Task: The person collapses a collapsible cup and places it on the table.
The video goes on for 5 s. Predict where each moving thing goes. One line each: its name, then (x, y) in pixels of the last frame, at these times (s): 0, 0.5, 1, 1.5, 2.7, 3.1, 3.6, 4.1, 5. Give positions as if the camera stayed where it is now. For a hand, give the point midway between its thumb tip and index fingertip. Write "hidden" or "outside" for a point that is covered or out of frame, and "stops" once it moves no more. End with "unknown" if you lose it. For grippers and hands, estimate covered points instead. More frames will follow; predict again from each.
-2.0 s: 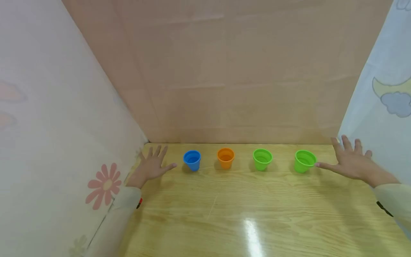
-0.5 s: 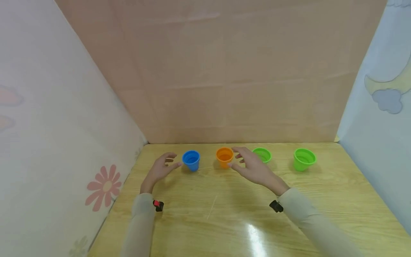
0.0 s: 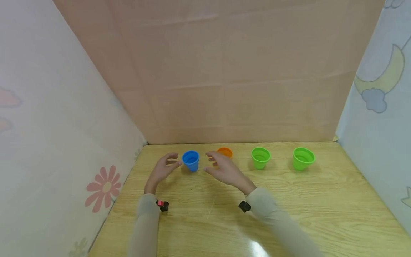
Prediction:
blue collapsible cup: (191, 161) (191, 161) (191, 160) (191, 161) (190, 163) (194, 167) (208, 171) (225, 174) (239, 174)
left hand: (182, 160) (184, 160) (187, 162) (190, 162) (189, 163) (193, 167) (206, 172) (224, 174) (239, 174)
right hand: (208, 163) (202, 162) (197, 163) (197, 162) (195, 163) (200, 167) (214, 172) (233, 175) (249, 176)

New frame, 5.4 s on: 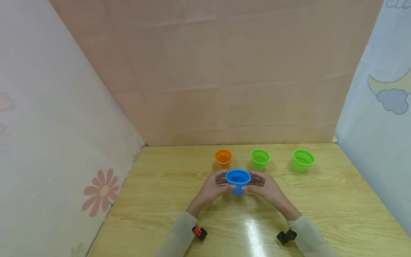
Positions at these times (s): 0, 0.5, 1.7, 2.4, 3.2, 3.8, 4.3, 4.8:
blue collapsible cup: (238, 181) (240, 190) (239, 193) (238, 191) stops
left hand: (238, 180) (239, 184) (237, 187) (236, 187) (233, 184) (233, 185) (234, 187) (234, 189)
right hand: (249, 181) (250, 184) (249, 187) (251, 186) (249, 187) (250, 187) (250, 190) (250, 191)

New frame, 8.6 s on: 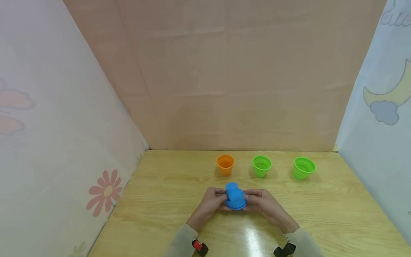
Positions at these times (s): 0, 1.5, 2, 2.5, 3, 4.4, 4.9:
right hand: (246, 196) (250, 199) (247, 201) (244, 203) (245, 201) (242, 202) (243, 206)

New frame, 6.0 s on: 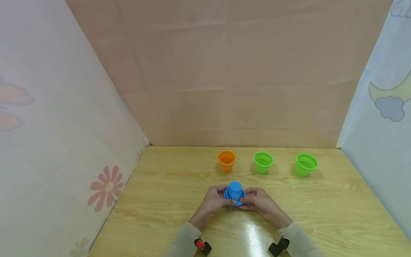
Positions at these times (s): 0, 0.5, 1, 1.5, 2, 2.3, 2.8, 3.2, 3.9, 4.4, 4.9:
blue collapsible cup: (235, 193) (234, 194) (233, 194) (237, 195) (237, 199) (235, 199) (237, 201) (235, 201) (234, 202) (234, 198) (237, 197)

